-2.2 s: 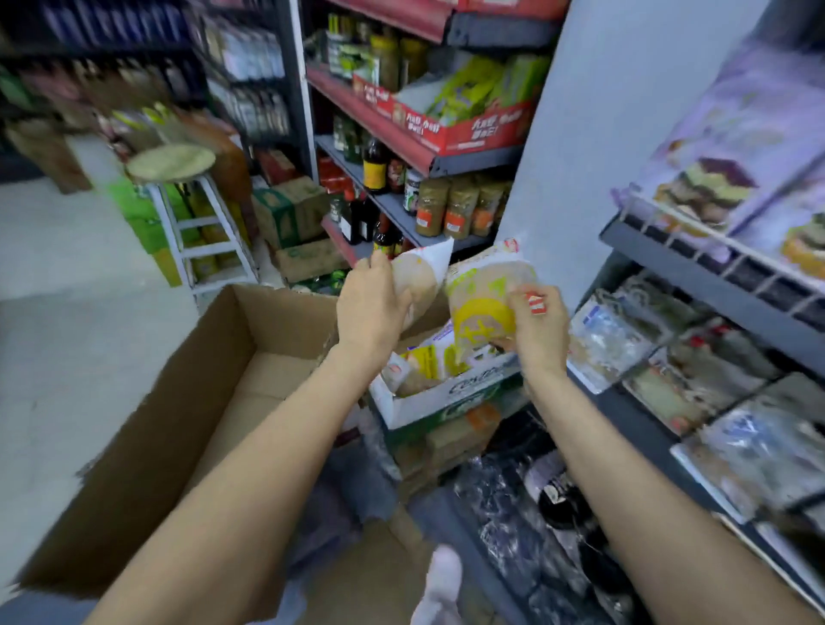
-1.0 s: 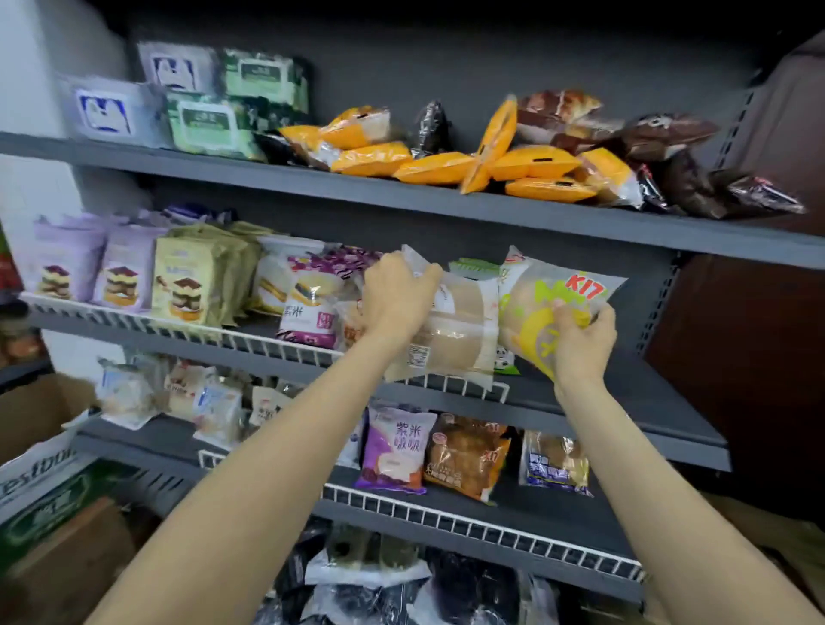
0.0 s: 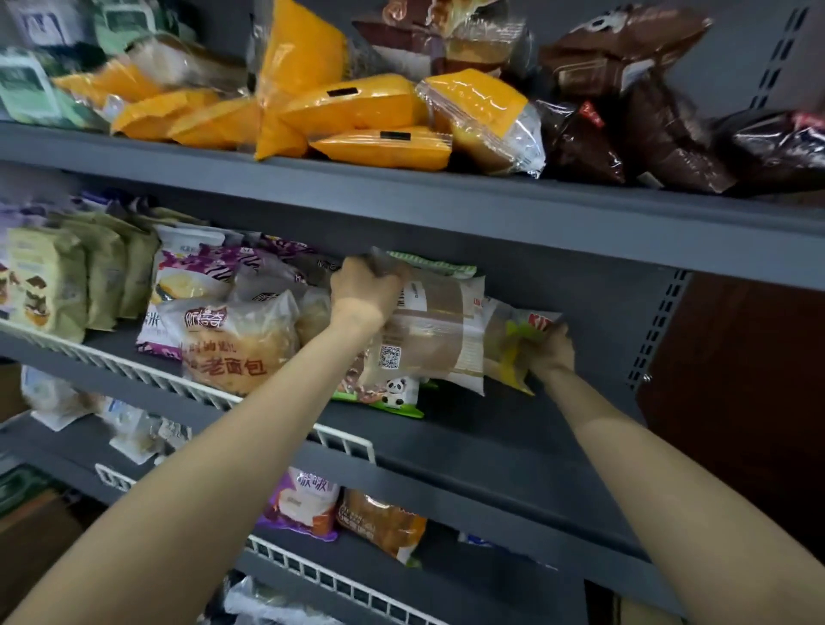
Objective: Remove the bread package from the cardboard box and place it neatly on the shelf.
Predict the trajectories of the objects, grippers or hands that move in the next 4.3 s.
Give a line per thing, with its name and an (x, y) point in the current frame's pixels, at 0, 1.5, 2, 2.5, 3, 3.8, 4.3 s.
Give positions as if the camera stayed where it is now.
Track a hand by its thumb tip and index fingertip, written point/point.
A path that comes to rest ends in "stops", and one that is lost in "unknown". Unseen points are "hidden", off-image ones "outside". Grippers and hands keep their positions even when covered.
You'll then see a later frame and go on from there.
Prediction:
clear and yellow K17 bread package: (518, 345) hidden hidden (482, 322) hidden hidden hidden
clear and yellow K17 bread package: (432, 329) (530, 331) (506, 345) stops
left hand: (393, 260)/(389, 273) (510, 356)/(473, 291) (465, 349)/(478, 310) (180, 296)/(183, 286) outside outside outside
right hand: (524, 340)/(557, 330) (527, 324)/(566, 302) (497, 361)/(513, 313) (224, 319)/(214, 309) outside outside outside

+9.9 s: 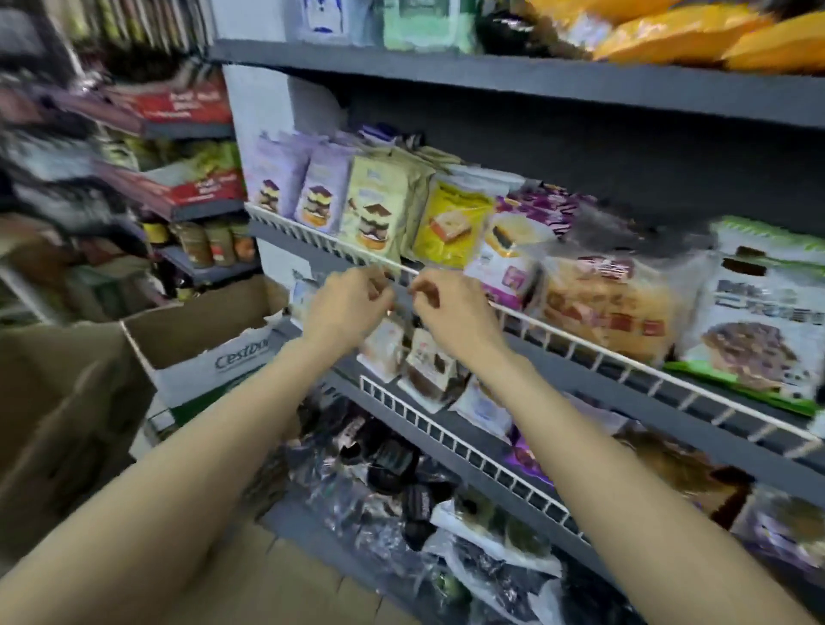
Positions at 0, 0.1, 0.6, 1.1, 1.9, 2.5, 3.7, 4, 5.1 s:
yellow MOLAFEI bread package: (196, 353) (196, 353) (196, 353) (208, 367) (179, 318) (99, 265) (373, 213) (379, 217) (476, 155)
white and blue MOLAFEI bread package: hidden hidden (246, 348) (246, 348) (215, 279) (146, 212) (451, 215) (445, 215) (437, 228)
left hand: (391, 284)/(382, 298) (309, 282)/(304, 295) (188, 307)/(187, 314) (208, 341)/(215, 339) (201, 283)/(193, 282) (112, 205)/(112, 219) (370, 128)/(359, 151) (370, 136)/(362, 161) (425, 199)/(446, 151)
right hand: (419, 291)/(407, 291) (335, 293)/(328, 299) (227, 309)/(227, 312) (244, 338)/(263, 334) (218, 277)/(218, 275) (148, 209)/(185, 199) (447, 231)/(470, 169) (424, 210)/(456, 181) (492, 147)/(545, 131)

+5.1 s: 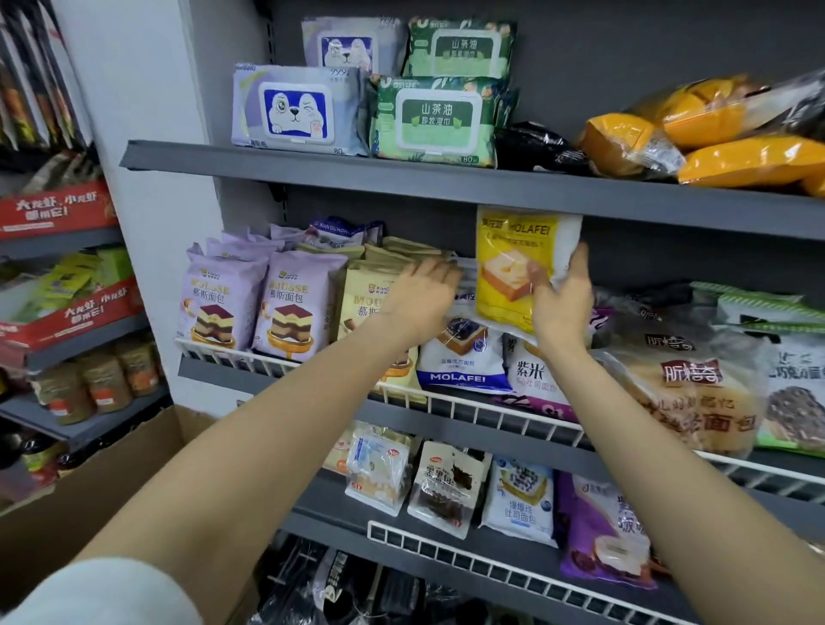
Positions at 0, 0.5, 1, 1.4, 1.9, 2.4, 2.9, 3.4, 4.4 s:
yellow MOLAFEI bread package: (522, 271) (541, 281) (504, 327) (463, 347) (480, 345) stops
white and blue MOLAFEI bread package: (462, 341) (468, 339) (451, 373) hidden hidden hidden hidden hidden hidden
white and navy blueberry toast package: hidden hidden hidden hidden hidden hidden (209, 464) (211, 468) (126, 434)
white and yellow toast package: hidden hidden hidden hidden hidden hidden hidden (206, 486) (83, 515)
white and navy blueberry toast package: (162, 515) (162, 515) (162, 515) (162, 515) (162, 515) (162, 515) (168, 517) (174, 535) (1, 525)
left hand: (444, 313)/(456, 258) (454, 369)/(467, 281) (456, 312)/(456, 261) (440, 323)/(460, 279) (326, 314)/(323, 303) (122, 460)/(116, 462) (140, 519)/(138, 519) (170, 509)/(162, 521) (22, 446)/(33, 449)
right hand: (533, 258)/(577, 237) (550, 268)/(592, 248) (517, 321)/(531, 295) (484, 357)/(483, 296) (348, 318)/(337, 304) (140, 457)/(141, 461) (186, 487)/(196, 460) (213, 465)/(218, 460) (96, 425)/(97, 447)

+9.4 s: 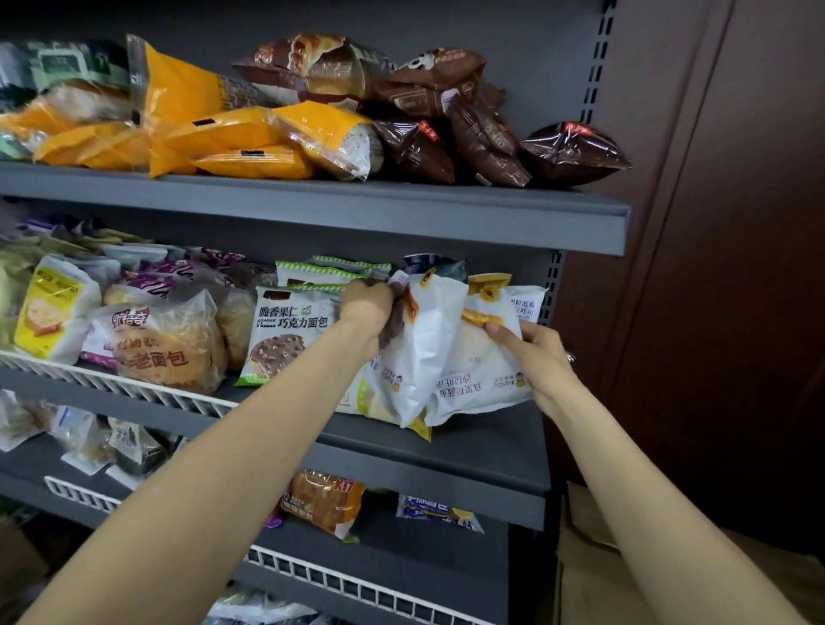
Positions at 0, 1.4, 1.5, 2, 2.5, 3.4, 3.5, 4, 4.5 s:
clear and yellow K17 bread package: (374, 402) (374, 402) (374, 402) (374, 402) (374, 402) (377, 382) (373, 396) hidden hidden
white and yellow toast package: (477, 350) (502, 328) (496, 341) (498, 388) (498, 388) (498, 388) (498, 388) hidden hidden
white and navy blueberry toast package: (420, 341) (413, 335) (414, 339) (468, 328) (502, 320) (499, 359) (499, 359) hidden hidden
left hand: (399, 287)/(395, 292) (382, 276)/(385, 281) (391, 276)/(394, 281) (473, 278)/(462, 267) (509, 349)/(471, 266) (355, 325)/(362, 312) (288, 333)/(295, 323) outside outside
right hand: (486, 325)/(483, 329) (500, 326)/(530, 286) (482, 345)/(516, 292) (493, 308)/(493, 295) (506, 345)/(527, 339) (401, 335)/(391, 314) (327, 337)/(314, 329) outside outside

